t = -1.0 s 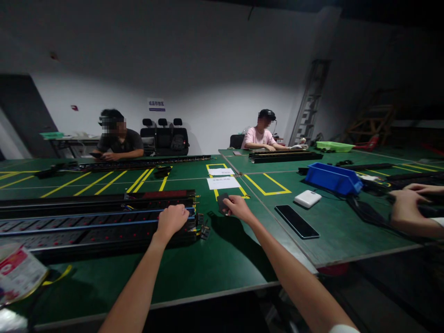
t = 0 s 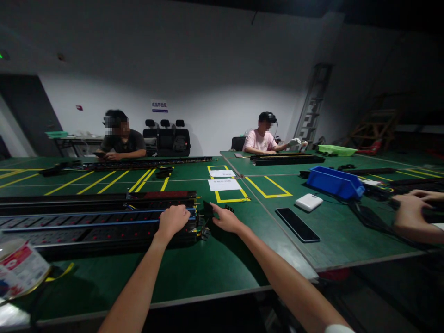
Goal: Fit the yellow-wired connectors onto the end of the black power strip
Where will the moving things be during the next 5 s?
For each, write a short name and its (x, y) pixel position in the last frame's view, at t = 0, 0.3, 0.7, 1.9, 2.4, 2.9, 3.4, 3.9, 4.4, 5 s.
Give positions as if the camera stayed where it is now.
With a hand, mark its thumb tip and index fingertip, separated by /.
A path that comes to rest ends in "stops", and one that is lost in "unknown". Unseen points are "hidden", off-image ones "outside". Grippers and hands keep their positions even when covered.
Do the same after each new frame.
black plastic connector: (208, 207) (211, 212) (214, 211) (204, 212) (201, 212) (201, 212) (201, 213) (199, 213) (201, 213) (200, 210)
left hand: (185, 212)/(184, 216) (185, 211)/(183, 216) (185, 212)/(184, 216) (186, 211)/(184, 215) (193, 211)/(195, 206) (193, 212)/(197, 206) (193, 212)/(196, 207) (192, 213)/(196, 207) (191, 213)/(195, 206) (188, 207)/(187, 206)
right hand: (214, 220)/(209, 204) (216, 217)/(210, 206) (218, 213)/(213, 205) (215, 220)/(206, 213) (212, 222)/(202, 212) (212, 221)/(202, 213) (213, 221)/(202, 215) (210, 222)/(198, 214) (212, 219)/(202, 213) (224, 206)/(221, 204)

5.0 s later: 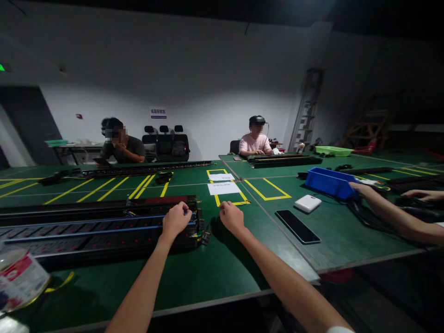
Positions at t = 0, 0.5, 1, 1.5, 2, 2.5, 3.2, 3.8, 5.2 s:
short yellow wire: (244, 203) (241, 202) (239, 202) (236, 202) (235, 202) (233, 203) (232, 202) (231, 199) (212, 207)
right hand: (224, 210)/(221, 208) (241, 202)/(241, 200) (239, 205)/(239, 200) (238, 205)/(238, 207) (242, 206)/(241, 207) (239, 206)/(238, 207) (238, 203)/(237, 206) (236, 200)/(235, 203) (217, 208)/(217, 211)

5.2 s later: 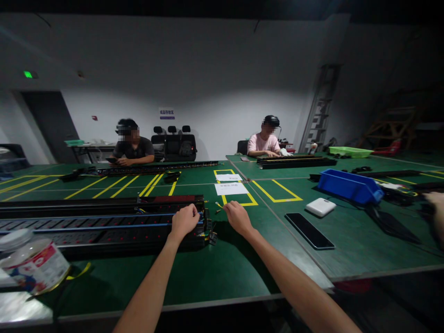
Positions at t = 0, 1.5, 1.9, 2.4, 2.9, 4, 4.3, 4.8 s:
short yellow wire: (220, 206) (222, 213) (222, 213) (222, 213) (221, 213) (221, 219) (221, 217) (223, 215)
right hand: (225, 208)/(225, 211) (229, 212)/(230, 217) (230, 212)/(230, 216) (229, 213)/(230, 216) (228, 214)/(228, 214) (223, 220)/(219, 222) (224, 216)/(221, 216) (225, 211)/(224, 213)

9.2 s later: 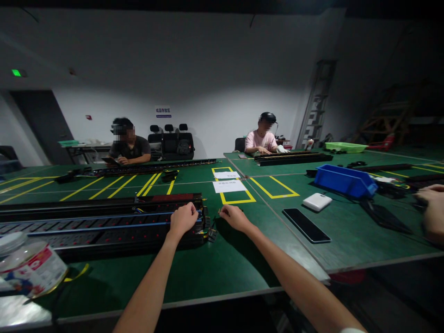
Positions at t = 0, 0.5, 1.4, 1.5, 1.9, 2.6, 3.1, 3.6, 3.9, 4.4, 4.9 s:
right hand: (221, 214)/(222, 216) (223, 206)/(225, 206) stops

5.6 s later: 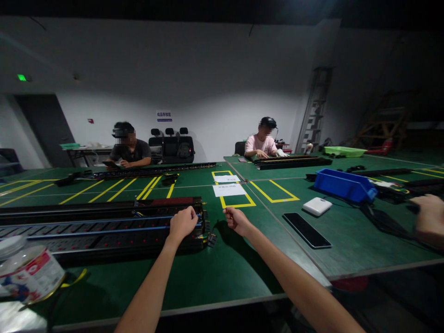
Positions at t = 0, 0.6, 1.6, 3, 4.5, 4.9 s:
short yellow wire: (225, 210) (225, 210) (226, 211) (225, 211) (209, 212) (206, 208)
right hand: (225, 209)/(225, 212) (225, 209)/(225, 212) (225, 209)/(225, 212) (225, 209)/(225, 212) (211, 211)/(214, 215) (208, 205)/(211, 211)

